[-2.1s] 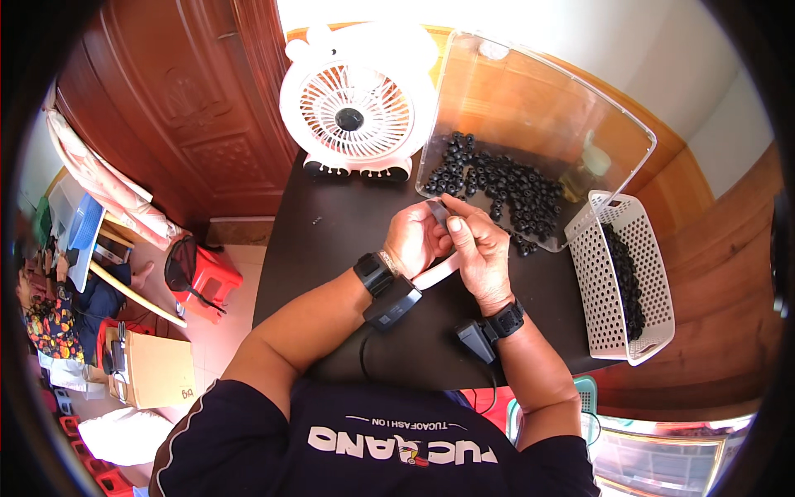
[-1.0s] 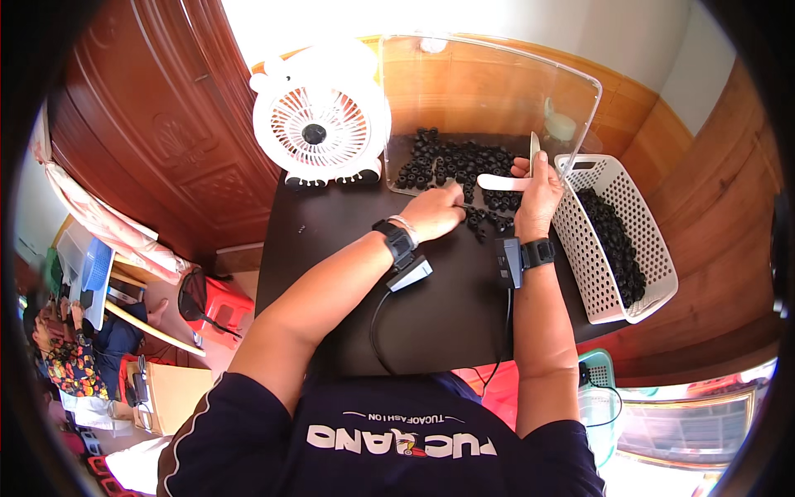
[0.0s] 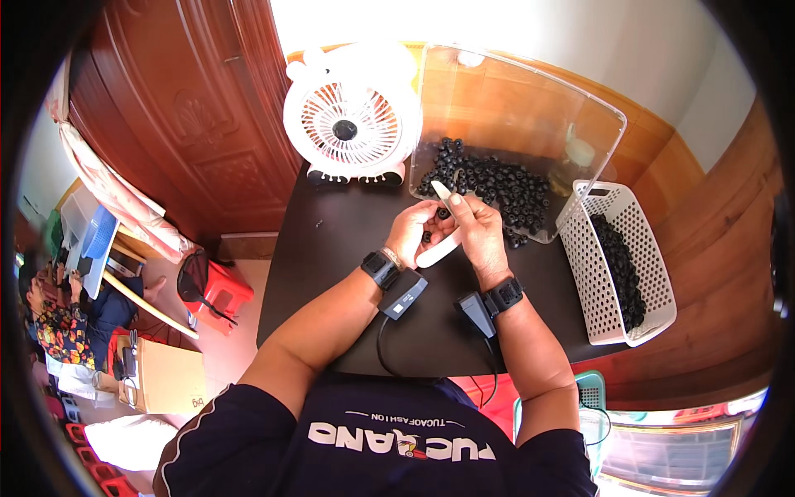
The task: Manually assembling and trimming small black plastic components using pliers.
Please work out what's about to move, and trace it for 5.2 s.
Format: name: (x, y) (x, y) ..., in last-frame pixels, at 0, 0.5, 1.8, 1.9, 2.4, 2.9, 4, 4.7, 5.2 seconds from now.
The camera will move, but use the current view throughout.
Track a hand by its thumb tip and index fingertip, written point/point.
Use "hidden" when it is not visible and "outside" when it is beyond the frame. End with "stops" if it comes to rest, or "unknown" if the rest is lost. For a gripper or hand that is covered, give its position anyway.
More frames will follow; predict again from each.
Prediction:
small knife with white handle: (456, 232) (457, 233) (441, 246) (451, 239) (462, 233) stops
handful of small black plastic parts: (434, 226) (432, 227) (420, 227) (421, 226) (438, 230) (440, 233) (443, 237) stops
left hand: (433, 204)/(444, 208) (436, 206)/(445, 216) (426, 208)/(427, 203) (427, 199)/(432, 204) (439, 199)/(445, 216) stops
right hand: (455, 197)/(443, 208) (457, 198)/(448, 206) (435, 216)/(442, 226) (448, 208)/(447, 213) (468, 193)/(444, 195) (462, 195)/(443, 203) (461, 196)/(442, 198) (457, 197)/(438, 201) (460, 195)/(444, 204)

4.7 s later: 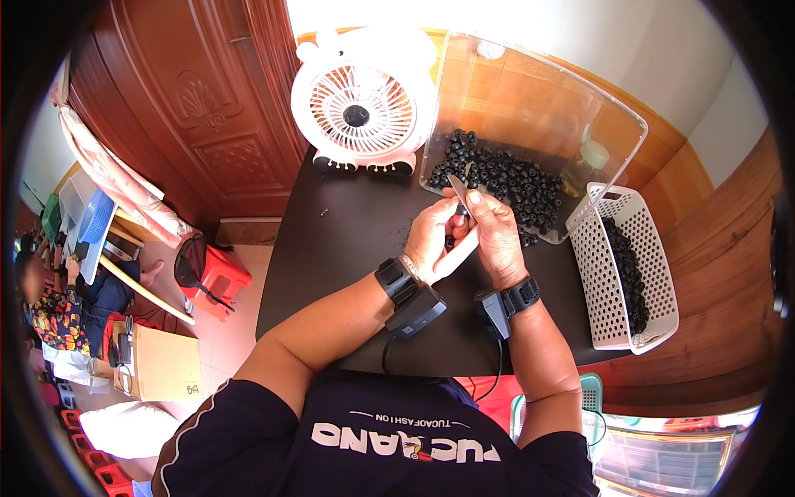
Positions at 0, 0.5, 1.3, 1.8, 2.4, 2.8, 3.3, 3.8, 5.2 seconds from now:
small knife with white handle: (471, 232) (475, 230) (474, 234) (476, 231) (470, 240) (468, 237) (453, 246) (552, 200) (467, 234)
handful of small black plastic parts: (452, 235) (454, 235) (454, 236) (453, 234) (451, 239) (442, 234) (432, 229) (434, 219) (439, 224)
left hand: (453, 197)/(457, 214) (456, 199)/(462, 214) (456, 201)/(463, 216) (456, 200)/(461, 219) (457, 201)/(460, 219) (447, 198)/(454, 211) (430, 189)/(439, 202) (444, 186)/(449, 202) (447, 205)/(454, 207)
right hand: (472, 193)/(451, 195) (475, 191)/(457, 199) (474, 192)/(457, 203) (477, 191)/(456, 202) (469, 196)/(449, 202) (471, 195)/(454, 193) (454, 204)/(444, 204) (575, 177)/(556, 181) (466, 195)/(454, 204)

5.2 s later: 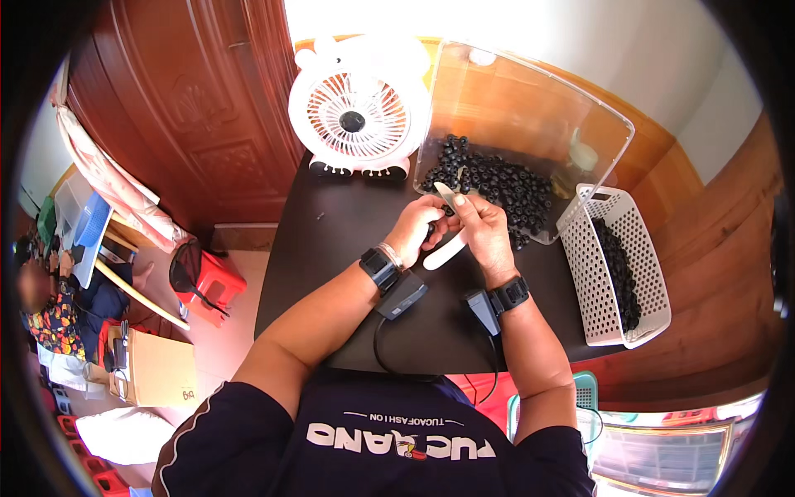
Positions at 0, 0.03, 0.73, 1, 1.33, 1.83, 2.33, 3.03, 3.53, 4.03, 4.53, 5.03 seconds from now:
small knife with white handle: (460, 235) (459, 235) (442, 248) (463, 233) (464, 233) (461, 233) (460, 235) (463, 233) (469, 231) (444, 248) (442, 251) (461, 235)
left hand: (440, 208)/(447, 210) (441, 208)/(448, 211) (420, 190)/(428, 204) (426, 190)/(429, 204) (438, 196)/(442, 214) (441, 199)/(447, 218) (447, 202)/(452, 220) (443, 200)/(448, 219) (430, 195)/(440, 212) (422, 191)/(429, 201) (420, 194)/(430, 206) (434, 194)/(442, 216)
right hand: (459, 198)/(447, 207) (459, 197)/(448, 207) (436, 215)/(434, 222) (464, 197)/(452, 200) (470, 193)/(448, 193) (465, 196)/(446, 203) (461, 198)/(445, 203) (465, 195)/(446, 201) (473, 194)/(460, 196) (433, 221)/(446, 224) (431, 225)/(442, 228) (462, 199)/(452, 208)

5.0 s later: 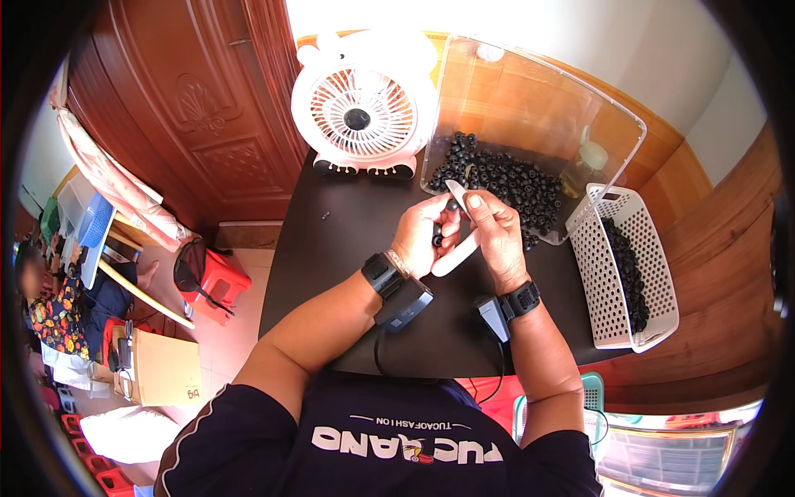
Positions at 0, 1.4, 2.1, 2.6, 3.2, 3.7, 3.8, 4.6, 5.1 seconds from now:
small knife with white handle: (471, 236) (505, 219) (546, 204) (523, 209) (472, 235) (463, 241) (462, 241) (470, 235) (465, 240)
handful of small black plastic parts: (439, 232) (439, 227) (454, 224) (463, 223) (438, 228) stops
left hand: (443, 194)/(450, 216) (440, 198)/(451, 211) (496, 223)/(492, 216) (467, 211)/(471, 216) (446, 204)/(456, 209) (443, 196)/(452, 205) (445, 198)/(457, 204) (451, 203)/(455, 216) (454, 204)/(466, 206)
right hand: (472, 199)/(461, 208) (518, 177)/(497, 179) (564, 178)/(550, 178) (538, 175)/(519, 181) (473, 194)/(458, 200) (463, 200)/(452, 201) (460, 203)/(450, 204) (473, 195)/(459, 201) (466, 198)/(455, 196)

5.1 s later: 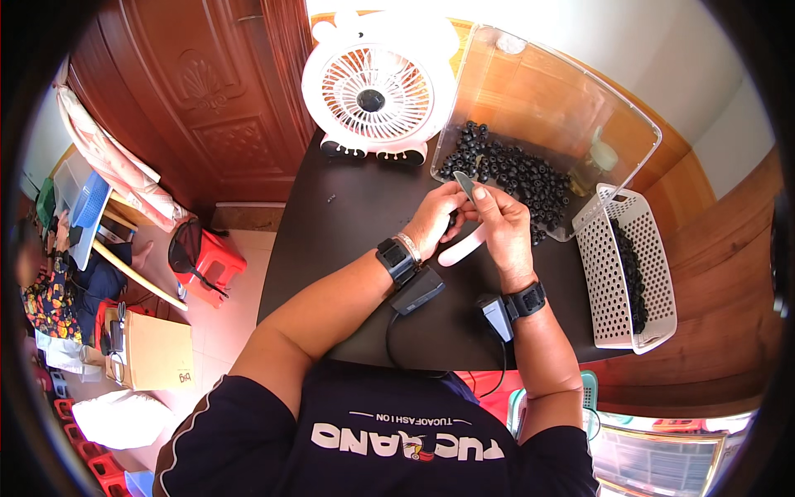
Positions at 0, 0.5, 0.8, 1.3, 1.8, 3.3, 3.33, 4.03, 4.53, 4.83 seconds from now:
small knife with white handle: (476, 231) (473, 233) (469, 235) (484, 227) (483, 227) (492, 212) (495, 210) (539, 165) (567, 198) (566, 198)
handful of small black plastic parts: (451, 220) (448, 218) (444, 214) (453, 214) (456, 217) (427, 187) (428, 185) hidden hidden hidden
left hand: (465, 194)/(476, 197) (459, 189)/(467, 197) (452, 184)/(458, 195) (461, 185)/(465, 206) (465, 187)/(469, 210) (427, 156)/(432, 177) (432, 153)/(437, 174) (631, 193)/(627, 201) (512, 219)/(505, 214) (513, 239)/(511, 229)
right hand: (480, 189)/(467, 186) (472, 196)/(463, 198) (468, 199)/(463, 203) (493, 185)/(473, 181) (488, 187)/(466, 191) (508, 177)/(494, 189) (512, 176)/(497, 188) (548, 178)/(533, 181) (595, 173)/(576, 172) (592, 173)/(572, 174)

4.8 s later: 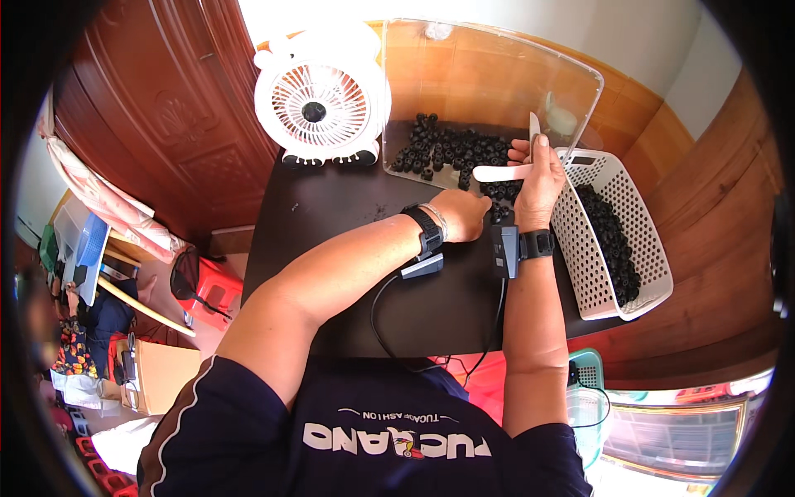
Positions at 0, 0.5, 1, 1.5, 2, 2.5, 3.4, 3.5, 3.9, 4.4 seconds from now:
small knife with white handle: (520, 169) (478, 183) (412, 220) (409, 226) (408, 227) (416, 222) (412, 224) (413, 225) (412, 225) (411, 231)
small black plastic part: hidden hidden hidden hidden hidden (388, 189) (394, 196) (395, 196) (395, 199) (396, 204)
left hand: (478, 221)/(475, 211) (416, 199)/(422, 185) (400, 192)/(407, 182) (398, 196)/(408, 197) (384, 185)/(395, 194) (381, 180)/(390, 202) (387, 186)/(395, 207) (388, 186)/(396, 207) (388, 185)/(395, 208) (389, 193)/(397, 208)
right hand: (543, 138)/(523, 143) (487, 142)/(466, 155) (408, 184)/(394, 199) (400, 194)/(401, 204) (400, 193)/(406, 206) (413, 184)/(406, 195) (414, 179)/(391, 184) (413, 181)/(390, 185) (412, 183)/(397, 203) (405, 186)/(387, 194)

